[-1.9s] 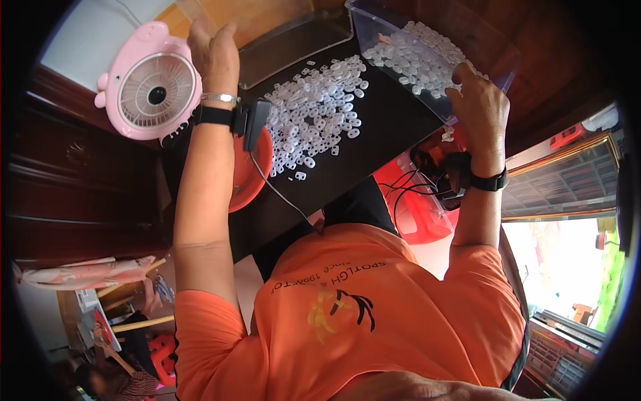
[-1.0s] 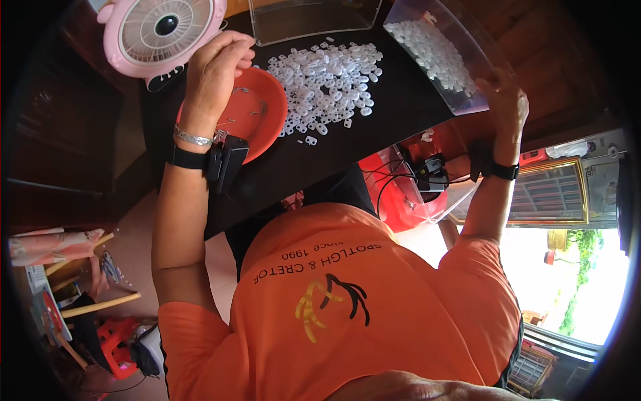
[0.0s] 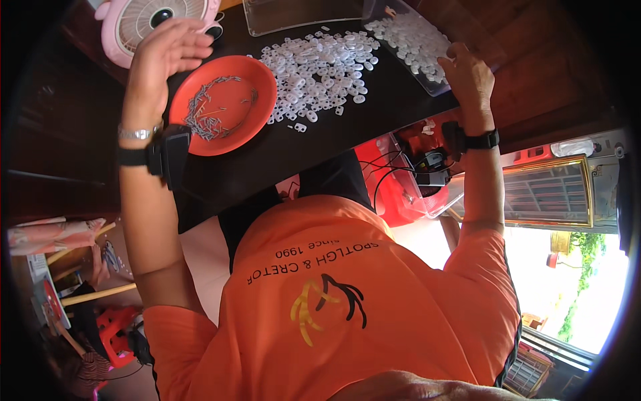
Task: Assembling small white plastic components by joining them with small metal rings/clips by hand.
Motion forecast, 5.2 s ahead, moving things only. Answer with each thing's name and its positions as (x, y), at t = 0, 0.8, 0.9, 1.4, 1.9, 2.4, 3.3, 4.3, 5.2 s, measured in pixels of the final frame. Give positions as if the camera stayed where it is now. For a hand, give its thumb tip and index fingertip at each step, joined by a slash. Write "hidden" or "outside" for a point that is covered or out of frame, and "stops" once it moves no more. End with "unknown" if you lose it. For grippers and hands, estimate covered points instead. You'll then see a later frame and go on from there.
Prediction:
orange plate of metal pins: (222, 105) (225, 104) (226, 104) (227, 105) (205, 107) (191, 106) (207, 105) (217, 110) (217, 110)
left hand: (184, 21)/(204, 24) (179, 78)/(183, 78) (181, 78)/(185, 79) (181, 91)/(184, 78) (155, 102)/(163, 89) (141, 105)/(146, 93) (152, 99)/(159, 90) (153, 74)/(165, 69) (234, 159)/(245, 167)
right hand: (445, 60)/(454, 55) (352, 45)/(362, 27) (349, 44)/(359, 26) (318, 48)/(317, 38) (326, 49)/(323, 41) (324, 43)/(323, 33) (309, 38)/(300, 34) (303, 118)/(304, 113) (253, 158)/(248, 155)

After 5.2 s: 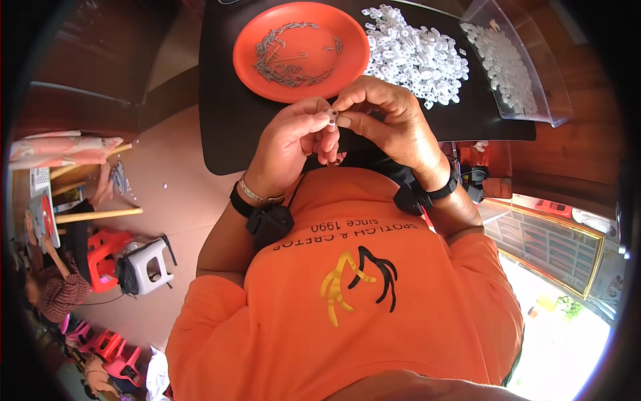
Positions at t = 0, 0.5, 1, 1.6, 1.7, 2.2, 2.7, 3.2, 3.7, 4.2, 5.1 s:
small white plastic piece: (332, 117) (299, 105) (300, 105) (318, 104) (320, 104) (325, 110) (321, 110) (325, 106) (333, 107) (338, 105) (336, 110)
thin metal pin: hidden hidden hidden (321, 83) (323, 86) (323, 102) (321, 106) (330, 101) (339, 101) (341, 99) (340, 106)
small white plastic piece: hidden hidden hidden hidden hidden hidden hidden hidden (401, 79) (350, 101) (349, 100)
left hand: (322, 112)/(330, 124) (297, 104)/(302, 120) (298, 105)/(304, 119) (318, 105)/(322, 119) (318, 106)/(324, 121) (325, 110)/(323, 129) (323, 110)/(323, 127) (325, 105)/(327, 122) (330, 106)/(332, 123) (329, 103)/(340, 117) (335, 111)/(330, 128)
right hand: (343, 119)/(340, 113) (327, 64)/(321, 58) (311, 73)/(315, 67) (333, 83)/(326, 84) (337, 87)/(328, 92) (332, 99)/(330, 104) (333, 100)/(335, 111) (401, 87)/(405, 81) (405, 84)/(401, 76) (359, 101)/(356, 94) (361, 103)/(353, 94)

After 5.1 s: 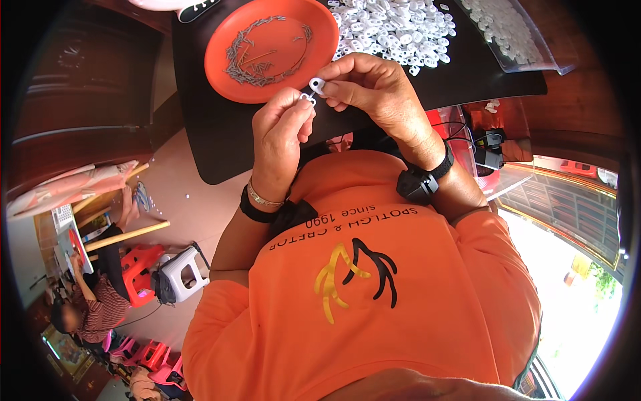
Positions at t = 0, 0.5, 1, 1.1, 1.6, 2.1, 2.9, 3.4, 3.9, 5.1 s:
small white plastic piece: (307, 99) (310, 102) (310, 98) (310, 98) (311, 107) (303, 109) (303, 112) (310, 112) (439, 9) hidden
small white plastic piece: (317, 86) (313, 94) (313, 91) (313, 91) (309, 95) (304, 101) (304, 103) (311, 109) (442, 6) hidden
left hand: (306, 101)/(306, 120) (310, 103)/(312, 121) (310, 99)/(314, 119) (309, 99)/(313, 119) (303, 96)/(318, 110) (286, 97)/(300, 112) (286, 98)/(294, 120) (296, 104)/(303, 116) (273, 103)/(292, 113) (282, 100)/(301, 112)
right hand: (330, 87)/(321, 79) (327, 99)/(318, 89) (327, 94)/(319, 88) (327, 94)/(318, 86) (321, 105)/(312, 90) (306, 118)/(297, 92) (298, 129)/(295, 94) (307, 122)/(303, 104) (419, 8)/outside (369, 51)/(368, 46)

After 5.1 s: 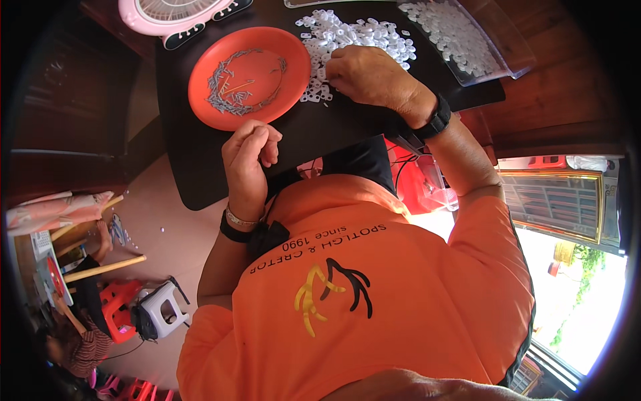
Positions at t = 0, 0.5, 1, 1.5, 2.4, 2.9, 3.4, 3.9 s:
small white plastic piece: hidden (300, 102) (275, 124) (243, 131) (246, 130) (258, 127) (266, 127) (265, 127)
thin metal pin: hidden hidden hidden hidden hidden (255, 105) (261, 119) (263, 121)
left hand: (260, 128)/(276, 139) (282, 119)/(294, 129) (277, 129)/(279, 144) (245, 134)/(249, 145) (249, 134)/(253, 143) (260, 129)/(265, 141) (263, 129)/(273, 140) (264, 129)/(271, 143)
right hand: (336, 79)/(335, 75) (311, 104)/(307, 105) (290, 127)/(291, 122) (263, 89)/(263, 82) (263, 79)/(263, 72) (263, 93)/(256, 95) (263, 116)/(269, 125) (265, 116)/(269, 123)

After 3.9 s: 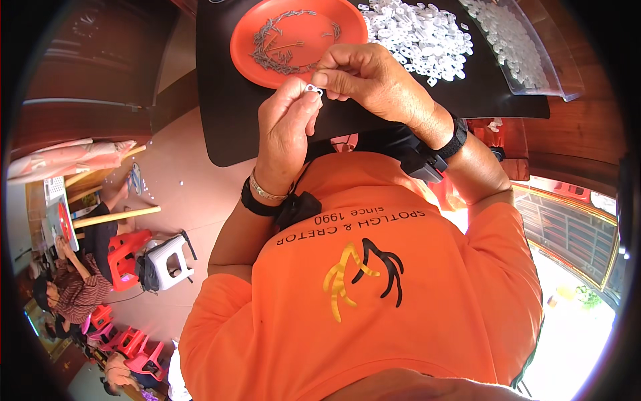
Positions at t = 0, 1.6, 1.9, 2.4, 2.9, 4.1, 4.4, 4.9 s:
small white plastic piece: (314, 90) (311, 93) (312, 92) (322, 80) stops
thin metal pin: (312, 83) (315, 87) (316, 87) (327, 73) (321, 77) (322, 83) hidden hidden
small white plastic piece: hidden hidden (375, 29) (337, 64) (323, 72) (327, 72) (322, 80) (319, 76)
left hand: (312, 92)/(317, 108) (309, 92)/(311, 109) (309, 92)/(311, 107) (321, 80)/(326, 95) (315, 84)/(326, 96) (316, 90)/(315, 108) (319, 90)/(321, 107) (312, 84)/(327, 92)
right hand: (315, 79)/(318, 86) (368, 41)/(368, 35) (380, 35)/(379, 31) (350, 56)/(339, 55) (331, 77)/(323, 68) (334, 71)/(323, 65) (332, 78)/(320, 72) (328, 91)/(317, 73)

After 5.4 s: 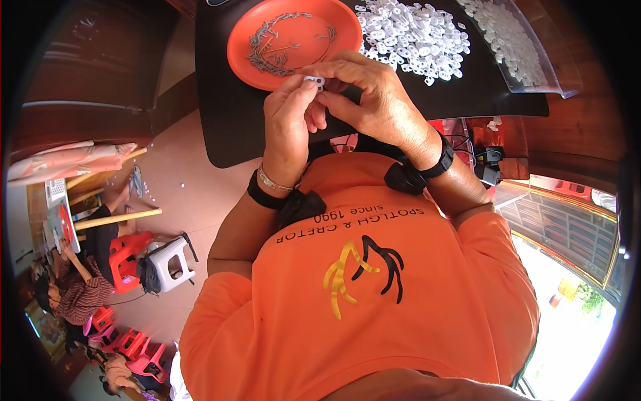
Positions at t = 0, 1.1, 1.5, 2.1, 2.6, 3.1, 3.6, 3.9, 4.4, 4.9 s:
small white plastic piece: (316, 87) (312, 93) (313, 90) (309, 93) (313, 92) (333, 82) hidden hidden hidden hidden
small white plastic piece: (314, 81) (312, 90) (313, 86) (309, 90) (314, 89) (334, 79) hidden hidden hidden hidden
left hand: (309, 81)/(325, 91) (295, 87)/(319, 98) (297, 88)/(317, 99) (292, 84)/(311, 99) (296, 85)/(311, 100) (298, 90)/(314, 99) (312, 93)/(323, 104) (313, 95)/(323, 105) (317, 96)/(326, 106) (318, 95)/(327, 106)
right hand: (324, 98)/(311, 74) (312, 100)/(309, 85) (313, 100)/(311, 82) (306, 103)/(305, 82) (309, 104)/(310, 83) (340, 88)/(340, 68) outside (388, 35)/(385, 29) (396, 39)/(393, 36) (380, 37)/(380, 32)

